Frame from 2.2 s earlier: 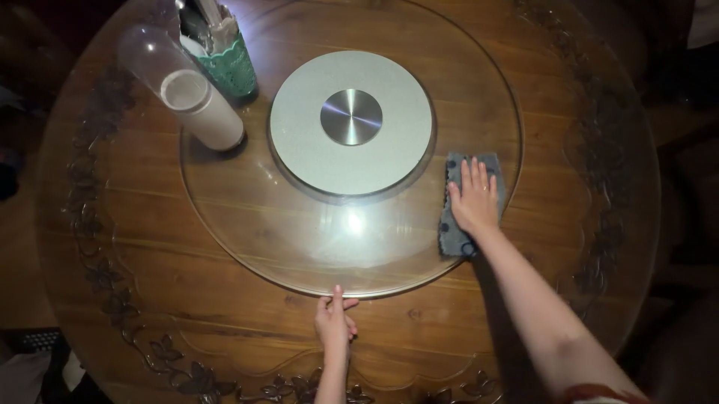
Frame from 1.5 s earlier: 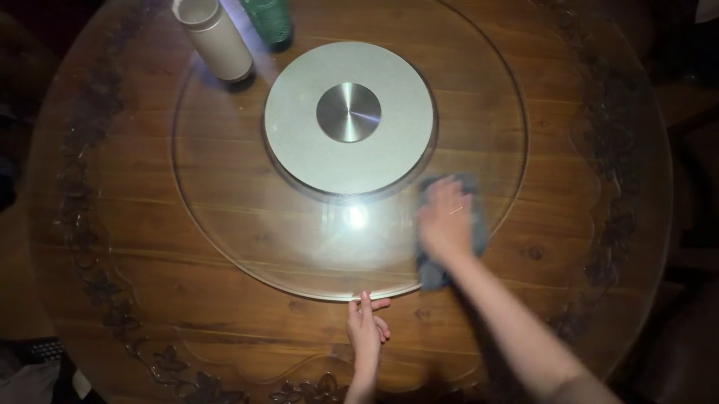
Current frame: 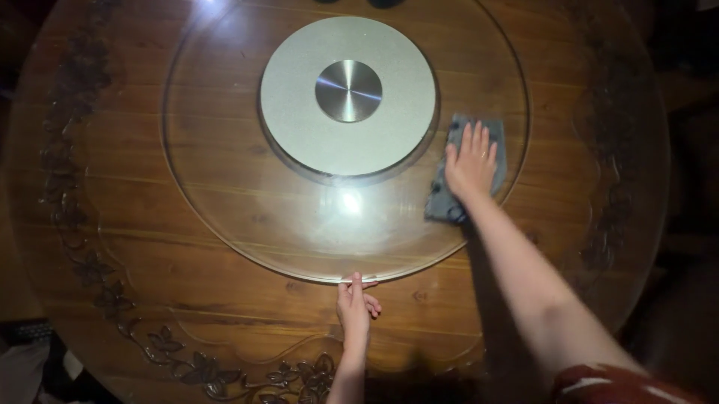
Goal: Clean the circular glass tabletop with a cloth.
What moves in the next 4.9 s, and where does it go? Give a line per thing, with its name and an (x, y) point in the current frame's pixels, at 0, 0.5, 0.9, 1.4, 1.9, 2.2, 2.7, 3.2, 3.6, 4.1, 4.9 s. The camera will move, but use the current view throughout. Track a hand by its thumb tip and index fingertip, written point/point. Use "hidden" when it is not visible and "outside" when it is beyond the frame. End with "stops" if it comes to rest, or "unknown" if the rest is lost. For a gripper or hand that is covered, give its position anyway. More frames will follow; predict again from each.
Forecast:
grey-green patterned cloth: (466, 168) (451, 185) (366, 241) (462, 219) (469, 179) (377, 235) (409, 186) (447, 215) (417, 228) (398, 227) (439, 203)
teal utensil holder with cutlery: (385, 2) (385, 2) (385, 2) (385, 2) (385, 2) (385, 2) (385, 2) (385, 2) (385, 2) (534, 127) (324, 101)
left hand: (355, 276)/(362, 281) (388, 281)/(391, 289) (346, 275)/(351, 280) (364, 276)/(369, 281) (359, 279)/(368, 286) (356, 282)/(363, 288) (327, 281)/(335, 287) (303, 270)/(312, 280) (398, 225)/(360, 189) (498, 166)/(452, 120) (345, 124)/(283, 112)
right hand: (449, 146)/(470, 123) (427, 169)/(434, 140) (333, 250)/(325, 217) (437, 198)/(459, 172) (448, 154)/(467, 128) (341, 238)/(338, 206) (380, 161)/(407, 135) (415, 200)/(426, 167) (381, 237)/(386, 202) (366, 245)/(365, 209) (404, 192)/(408, 158)

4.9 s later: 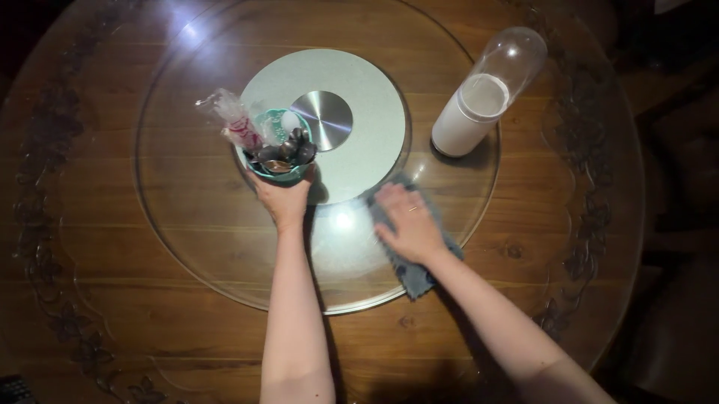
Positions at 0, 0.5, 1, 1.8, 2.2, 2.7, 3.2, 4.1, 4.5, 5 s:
grey-green patterned cloth: (412, 236) (418, 246) (372, 255) (410, 219) (365, 205) (414, 145) (380, 236) (480, 176) (405, 239) (372, 244)
teal utensil holder with cutlery: (280, 151) (292, 51) stops
white container with clear dome lid: (483, 99) (483, 99) (491, 130) (239, 212) (201, 204) (218, 141) outside stops
left hand: (313, 164)/(249, 156) (332, 197)/(269, 188) (500, 171)/(430, 122) (299, 217)/(240, 202) (291, 216)/(229, 207) (308, 204)/(229, 192) (379, 269)/(329, 249) (397, 273)/(362, 239) (405, 286)/(372, 252) (402, 293)/(362, 259)
right hand: (376, 227)/(379, 191) (381, 245)/(392, 209) (351, 277)/(345, 241) (372, 214)/(375, 183) (331, 194)/(329, 163) (392, 124)/(400, 98) (349, 237)/(341, 207) (457, 150)/(476, 124) (375, 234)/(365, 205) (336, 256)/(325, 225)

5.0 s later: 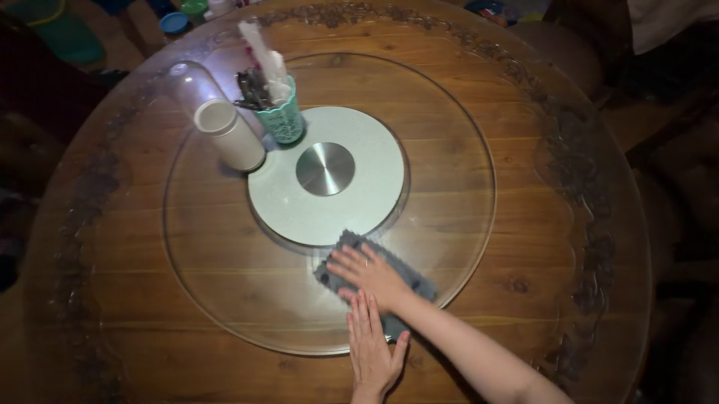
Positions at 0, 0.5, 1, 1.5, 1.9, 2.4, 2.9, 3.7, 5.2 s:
grey-green patterned cloth: (375, 282) (432, 289) (440, 263) (445, 235) (371, 274) (412, 281) (440, 268) (389, 295) (370, 297)
left hand: (405, 329)/(365, 295) (406, 330)/(370, 296) (405, 337)/(371, 303) (399, 335)/(367, 304) (402, 344)/(377, 311) (398, 337)/(374, 304) (392, 337)/(368, 306) (398, 343)/(377, 308) (396, 341)/(369, 309)
right hand: (342, 294)/(330, 264) (399, 280)/(409, 248) (409, 249)/(423, 219) (417, 218)/(429, 190) (336, 277)/(330, 244) (378, 279)/(386, 245) (408, 259)/(423, 229) (357, 299)/(356, 264) (341, 318)/(331, 286)

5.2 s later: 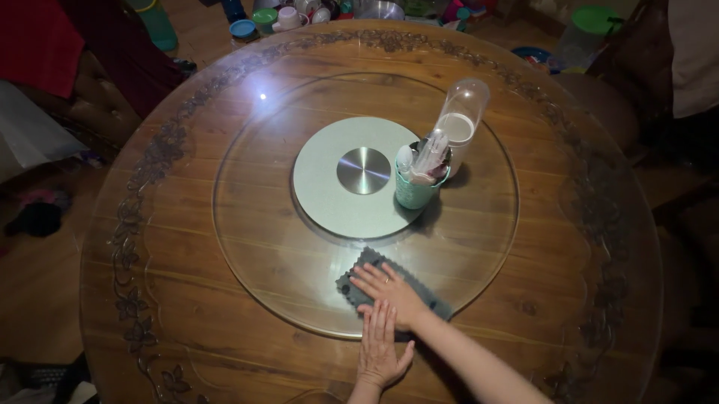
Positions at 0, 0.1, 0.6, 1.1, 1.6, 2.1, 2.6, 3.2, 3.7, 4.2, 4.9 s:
grey-green patterned cloth: (390, 295) (415, 281) (407, 299) (445, 258) (413, 291) (455, 292) (437, 356) outside outside outside outside
left hand: (410, 342)/(388, 306) (409, 343)/(391, 306) (412, 349)/(393, 308) (411, 345)/(394, 308) (411, 345)/(392, 308) (410, 346)/(393, 310) (414, 372)/(411, 336) outside outside outside outside
right hand: (361, 311)/(354, 279) (384, 286)/(378, 257) (373, 306)/(376, 272) (410, 256)/(414, 223) (385, 291)/(385, 258) (424, 302)/(418, 268) (421, 369)/(412, 345) outside outside outside outside

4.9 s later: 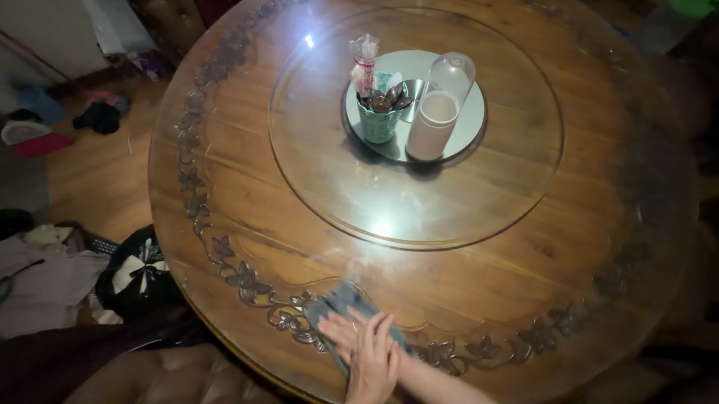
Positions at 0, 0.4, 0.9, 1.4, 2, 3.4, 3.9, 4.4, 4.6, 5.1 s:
grey-green patterned cloth: (354, 328) (499, 307) (486, 271) (457, 314) (595, 240) (605, 178) (600, 178) (596, 183) (597, 179) (598, 175)
left hand: (394, 343)/(387, 315) (428, 350)/(425, 317) (504, 339)/(493, 296) (505, 345)/(497, 309) (610, 264)/(613, 212) (596, 223)/(578, 186) (592, 221)/(575, 185) stops
right hand: (340, 347)/(323, 328) (468, 298)/(481, 269) (456, 269)/(464, 240) (464, 307)/(482, 285) (538, 207)/(553, 180) (583, 167)/(581, 161) (582, 157)/(580, 155) (581, 161)/(580, 163) (580, 161)/(578, 159) (586, 153)/(585, 154)

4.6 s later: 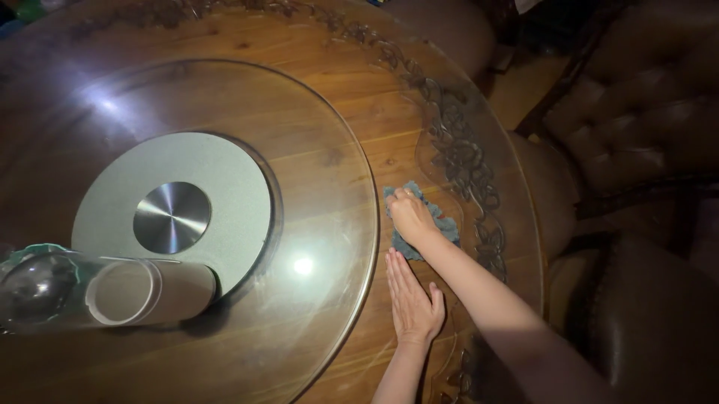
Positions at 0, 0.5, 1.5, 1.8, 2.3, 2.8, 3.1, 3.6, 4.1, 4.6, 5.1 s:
grey-green patterned cloth: (419, 221) (418, 218) (422, 222) (514, 206) (501, 288) outside outside outside (479, 367) (452, 335) (428, 321)
left hand: (431, 284)/(395, 253) (432, 283)/(395, 253) (430, 285)/(392, 254) (433, 281)/(395, 248) (422, 365)/(393, 318) outside outside outside outside outside (434, 394)/(409, 352)
right hand: (395, 210)/(393, 207) (395, 201)/(395, 199) (391, 234)/(387, 208) (488, 193)/(504, 170) (451, 284)/(476, 248) outside outside outside (450, 380)/(451, 344) (417, 348)/(442, 304) (394, 337)/(387, 304)

